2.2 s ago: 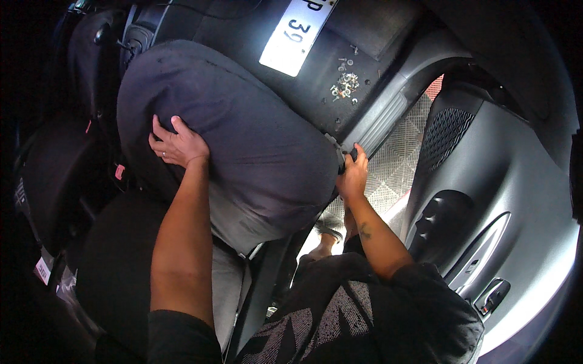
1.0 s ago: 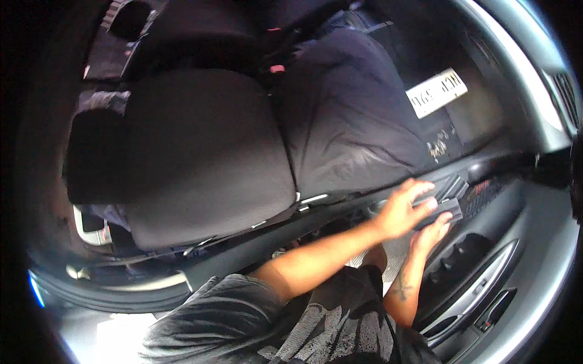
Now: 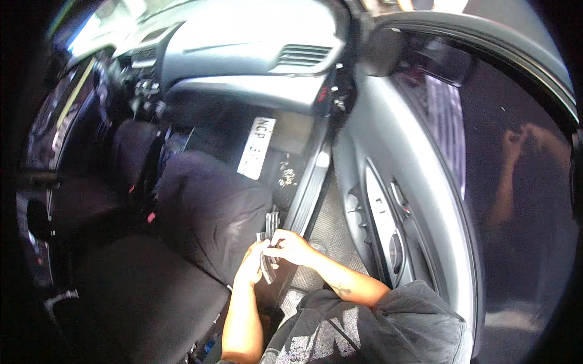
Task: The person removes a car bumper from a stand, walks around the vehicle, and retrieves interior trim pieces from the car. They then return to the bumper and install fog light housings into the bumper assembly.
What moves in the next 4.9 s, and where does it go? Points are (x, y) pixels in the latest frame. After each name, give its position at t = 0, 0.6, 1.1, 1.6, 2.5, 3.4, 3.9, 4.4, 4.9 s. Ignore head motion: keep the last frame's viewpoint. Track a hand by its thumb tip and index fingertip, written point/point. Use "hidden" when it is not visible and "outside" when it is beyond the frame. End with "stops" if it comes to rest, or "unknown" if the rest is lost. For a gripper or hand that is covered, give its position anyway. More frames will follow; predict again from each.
black ribbed plastic trim piece: (264, 259) (239, 252) (247, 266) (250, 287) (254, 288) hidden hidden outside outside
black ribbed plastic trim piece: (272, 232) (276, 232) (283, 239) (257, 277) (263, 278) (314, 333) outside outside outside
left hand: (265, 240)/(272, 242) (227, 230)/(247, 234) (233, 246)/(251, 239) (244, 270)/(259, 263) (263, 275)/(257, 269) outside/(308, 350) outside outside outside
right hand: (266, 251)/(275, 247) (270, 243)/(282, 230) (289, 234)/(282, 234) (262, 269)/(257, 271) (269, 268)/(262, 268) (316, 302)/(309, 303) (379, 309)/(384, 308) (407, 303)/(419, 301) (407, 301)/(409, 299)

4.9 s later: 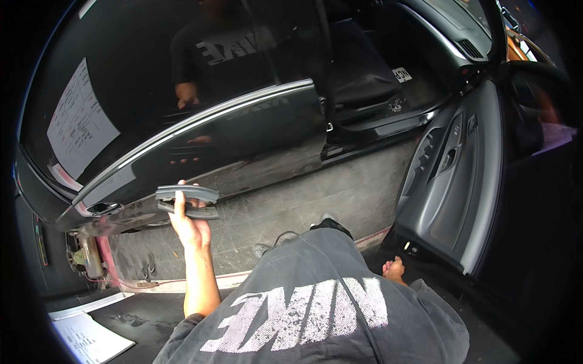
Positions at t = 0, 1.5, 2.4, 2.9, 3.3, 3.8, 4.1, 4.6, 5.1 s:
black ribbed plastic trim piece: (191, 212) (156, 243) (157, 257) (150, 276) (137, 276) (125, 276) (115, 289) (108, 300) (93, 282)
black ribbed plastic trim piece: (189, 194) (154, 229) (153, 243) (144, 265) (130, 278) (122, 266) (109, 273) (105, 266) (94, 257)
left hand: (177, 194)/(176, 184) (140, 229)/(146, 219) (142, 243)/(147, 232) (132, 267)/(136, 258) (119, 282)/(124, 274) (120, 266)/(120, 263) (104, 283)/(110, 278) (103, 300)/(104, 294) (89, 281)/(91, 276)
right hand: (396, 256)/(395, 260) (391, 255)/(395, 262) (378, 251)/(377, 256) (324, 226)/(328, 225) (203, 244)/(204, 236) (133, 275)/(125, 259) (110, 275)/(111, 276) (105, 267)/(107, 268) (90, 250)/(95, 260)

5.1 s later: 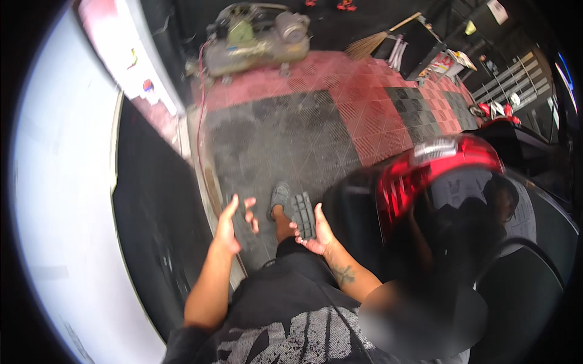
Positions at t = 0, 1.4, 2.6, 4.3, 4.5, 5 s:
black ribbed plastic trim piece: (241, 221) (402, 56) (461, 75) (515, 182) (516, 191) (528, 221)
black ribbed plastic trim piece: (303, 216) (414, 79) (465, 108) (515, 211) (511, 220) (522, 237)
left hand: (232, 194)/(251, 200) (406, 52)/(404, 55) (464, 73)/(463, 77) (516, 186)/(515, 186) (518, 194)/(516, 195) (528, 223)/(527, 224)
right hand: (319, 205)/(296, 216) (410, 76)/(415, 85) (469, 113)/(466, 109) (517, 210)/(515, 212) (513, 219)/(510, 222) (492, 241)/(487, 244)

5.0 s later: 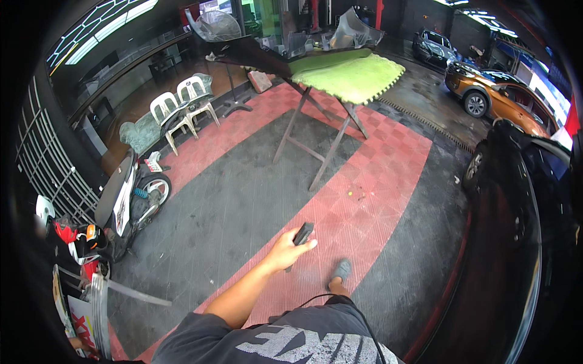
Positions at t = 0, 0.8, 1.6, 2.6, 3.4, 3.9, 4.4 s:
black ribbed plastic trim piece: (301, 239) (256, 179) hidden hidden (310, 76) (323, 77) (330, 76)
black ribbed plastic trim piece: (383, 271) (374, 92) (343, 82) (341, 83) (354, 78) (350, 77) (336, 77)
left hand: (316, 243)/(313, 233) (262, 181)/(257, 183) (265, 165)/(261, 166) (275, 157)/(271, 160) (316, 74)/(317, 78) (314, 70)/(329, 77) (330, 67)/(337, 75)
right hand: (372, 328)/(377, 330) (366, 95)/(373, 87) (343, 87)/(345, 75) (344, 84)/(345, 79) (357, 79)/(360, 76) (350, 79)/(355, 76) (339, 78)/(345, 76)

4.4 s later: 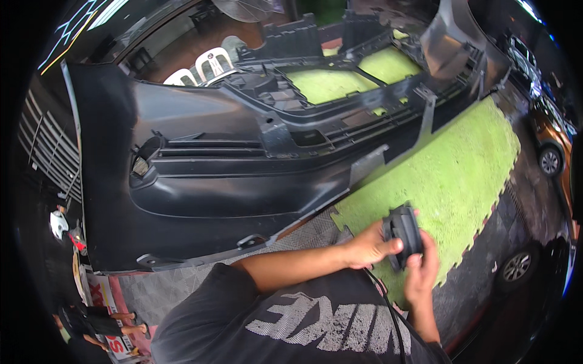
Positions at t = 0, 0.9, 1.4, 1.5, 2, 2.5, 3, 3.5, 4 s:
black ribbed plastic trim piece: (392, 240) (443, 212) (450, 187) (449, 187) hidden hidden hidden hidden hidden
black ribbed plastic trim piece: (407, 232) (451, 209) (456, 183) (455, 183) hidden hidden hidden hidden hidden
left hand: (397, 245)/(412, 212) (405, 261)/(404, 213) (333, 271)/(338, 255) (312, 272)/(318, 258) (171, 257)/(176, 251) (148, 225)/(153, 222) (138, 156)/(141, 157) (161, 102)/(162, 102) (193, 102)/(191, 95)
right hand: (407, 258)/(427, 230) (438, 227)/(459, 205) (452, 202)/(467, 175) (456, 201)/(474, 174) (280, 271)/(285, 268) (282, 244)/(292, 246) (202, 134)/(207, 131) (223, 143)/(227, 144) (216, 109)/(220, 111)

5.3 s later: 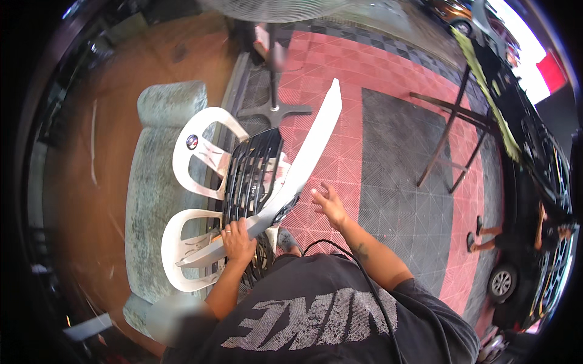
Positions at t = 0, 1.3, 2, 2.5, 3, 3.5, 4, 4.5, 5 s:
silver grille bar with Toyota emblem: (285, 202) (392, 221) (249, 216) (246, 220) (245, 217) (242, 206) stops
round fog light: hidden hidden hidden (260, 187) (260, 187) (260, 187) (260, 187) (266, 185) (290, 206)
left hand: (252, 239)/(243, 220) (360, 258)/(356, 227) (259, 260)/(234, 247) (251, 259)/(230, 243) (251, 258)/(229, 244) (295, 211)/(296, 210) (268, 201)/(270, 204) (275, 204)/(268, 205) (294, 225)/(280, 214)
right hand: (313, 191)/(323, 184) (407, 274)/(407, 267) (360, 237)/(363, 230) (277, 203)/(277, 178) (258, 184)/(264, 163) (268, 179)/(270, 171) (266, 181)/(268, 166) (271, 182)/(269, 169) (285, 187)/(276, 174)

